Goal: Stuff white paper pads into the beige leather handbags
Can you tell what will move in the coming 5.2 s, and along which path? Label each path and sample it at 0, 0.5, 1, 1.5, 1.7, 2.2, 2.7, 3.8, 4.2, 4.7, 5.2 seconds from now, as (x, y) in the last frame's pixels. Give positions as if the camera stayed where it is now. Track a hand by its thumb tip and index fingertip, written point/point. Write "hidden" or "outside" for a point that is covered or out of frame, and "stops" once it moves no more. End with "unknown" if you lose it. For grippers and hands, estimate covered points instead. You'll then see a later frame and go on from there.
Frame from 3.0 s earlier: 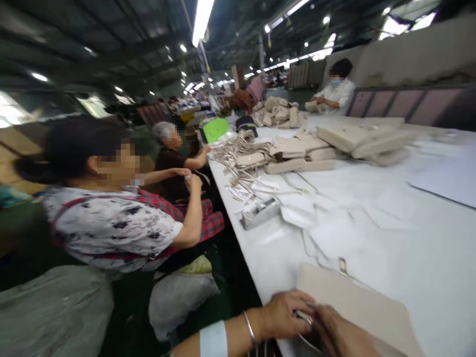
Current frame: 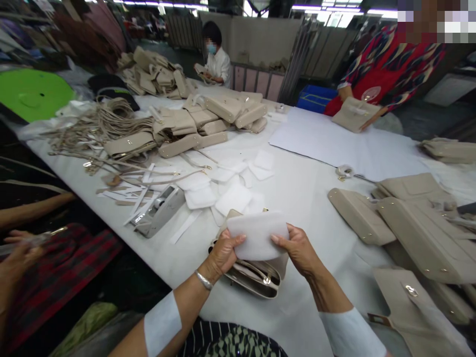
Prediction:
beige leather handbag: (254, 270) (254, 270) (254, 270) (254, 270) (246, 254) (247, 256) (251, 265) (240, 252) stops
white paper pad: (257, 236) (254, 242) (262, 248) (262, 268) (270, 263) (276, 263) (277, 265) (257, 275) (245, 278) (235, 268) (239, 271)
left hand: (246, 235)/(246, 221) (259, 260)/(247, 223) (255, 261)/(257, 245) (258, 274)/(257, 260) (237, 265)/(238, 261) (232, 269)/(228, 270) (232, 268)/(231, 268) (223, 275)/(226, 278) (222, 277)/(229, 277) (223, 276)/(225, 277) (226, 276)/(229, 278)
right hand: (272, 234)/(267, 225) (259, 257)/(256, 245) (266, 259)/(269, 234) (271, 275)/(271, 267) (276, 271)/(281, 265) (279, 269)/(284, 266) (279, 271)/(286, 268) (260, 287)/(271, 279) (253, 290)/(255, 283) (241, 273)/(240, 273) unknown

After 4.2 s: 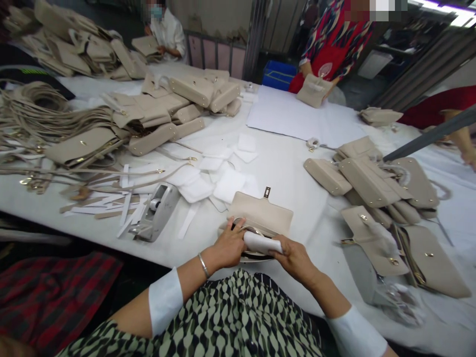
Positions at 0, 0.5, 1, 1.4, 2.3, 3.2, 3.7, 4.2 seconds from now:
beige leather handbag: (259, 222) (260, 222) (259, 224) (262, 225) (260, 227) (261, 231) (263, 232) (262, 227)
white paper pad: (263, 243) (252, 239) (257, 240) (260, 241) (260, 244) (251, 240) (246, 239) (245, 239)
left hand: (242, 250)/(247, 248) (243, 248)/(244, 249) (246, 248)/(247, 249) (246, 249)/(247, 251) (247, 250)/(248, 251) (234, 237)/(239, 234) stops
right hand: (272, 249)/(271, 244) (259, 241)/(257, 241) unknown

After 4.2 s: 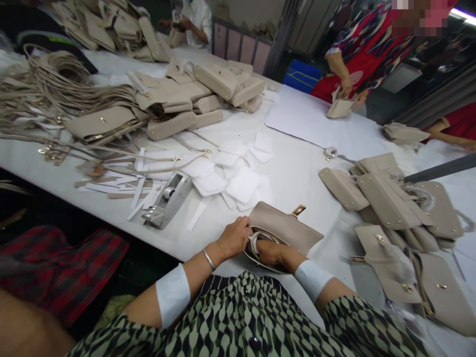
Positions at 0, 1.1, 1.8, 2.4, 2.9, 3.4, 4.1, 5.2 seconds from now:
white paper pad: (255, 242) (257, 241) (256, 243) (254, 244) (265, 247) (279, 251) hidden hidden
left hand: (246, 236)/(250, 238) (249, 232)/(253, 234) (243, 235)/(250, 234) (247, 235)/(254, 236) (256, 236)/(254, 238) (266, 239)/(264, 240) (282, 261)/(280, 261) (279, 264)/(275, 264)
right hand: (259, 258)/(250, 252) (262, 258)/(249, 246) (261, 255)/(254, 245) (259, 253)/(249, 247) (263, 250)/(253, 238) (300, 271)/(294, 254) (299, 276)/(297, 275) (296, 276)/(292, 275)

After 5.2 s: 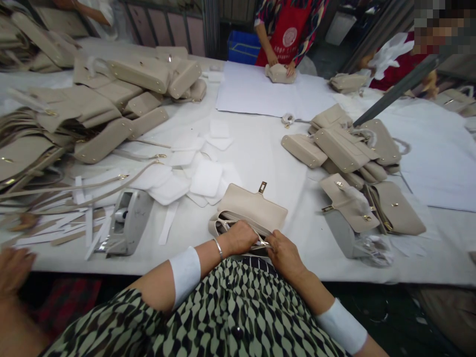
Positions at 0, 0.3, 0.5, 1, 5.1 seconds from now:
left hand: (255, 241)/(252, 243) (255, 243)/(252, 245) (254, 242)/(252, 243) (269, 244)/(265, 242) (202, 210)/(200, 195)
right hand: (271, 246)/(268, 247) (269, 249)/(264, 248) (270, 246)/(263, 246) (278, 248)/(273, 239) (239, 201)/(239, 209)

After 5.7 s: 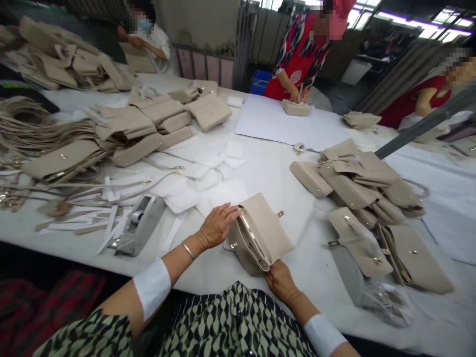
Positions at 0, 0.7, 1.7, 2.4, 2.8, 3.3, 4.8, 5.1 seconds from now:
beige leather handbag: (259, 234) (250, 241) (262, 244) (253, 250) (241, 252) (228, 220) (214, 227) (214, 227)
white paper pad: (227, 194) (227, 194) (227, 194) (227, 194) (223, 202) (245, 164) (234, 247) (235, 254)
left hand: (226, 223)/(238, 211) (221, 231)/(230, 227) (234, 229)/(244, 221) (235, 254)/(237, 254) (252, 271)/(246, 272) (237, 242)/(235, 246) (245, 282)/(231, 228) (243, 273)/(235, 233)
right hand: (265, 270)/(260, 267) (237, 214)/(236, 216) (286, 283)/(279, 282) (269, 234)/(268, 233) (229, 209)/(236, 201) (254, 179)/(256, 176) (244, 241)/(242, 223) (239, 260)/(235, 239)

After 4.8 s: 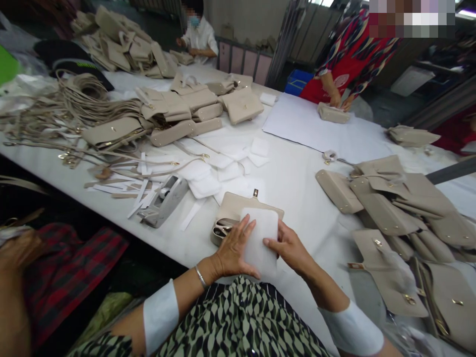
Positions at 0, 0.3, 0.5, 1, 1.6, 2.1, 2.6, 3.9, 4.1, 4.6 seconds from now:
beige leather handbag: (242, 216) (242, 216) (242, 216) (242, 216) (251, 224) (246, 228) (252, 230) (251, 219) (253, 214) (256, 221)
white paper pad: (260, 241) (259, 249) (258, 249) (258, 253) (287, 234) (254, 234) (243, 244) (242, 229) (243, 230) (244, 239)
left hand: (259, 280)/(252, 223) (257, 271)/(255, 229) (257, 258)/(256, 240) (255, 262)/(253, 236) (234, 246)/(238, 246) (228, 247)/(234, 250) (226, 249)/(231, 249) (234, 236)/(235, 239) (227, 238)/(230, 240) (227, 241)/(231, 239)
right hand: (267, 239)/(265, 220) (258, 256)/(255, 235) (258, 262)/(259, 238) (268, 264)/(263, 253) (297, 242)/(293, 238) (262, 233)/(265, 229) (252, 254)/(250, 243) (249, 233)/(253, 232) (247, 241)/(250, 231) (252, 247)/(252, 246)

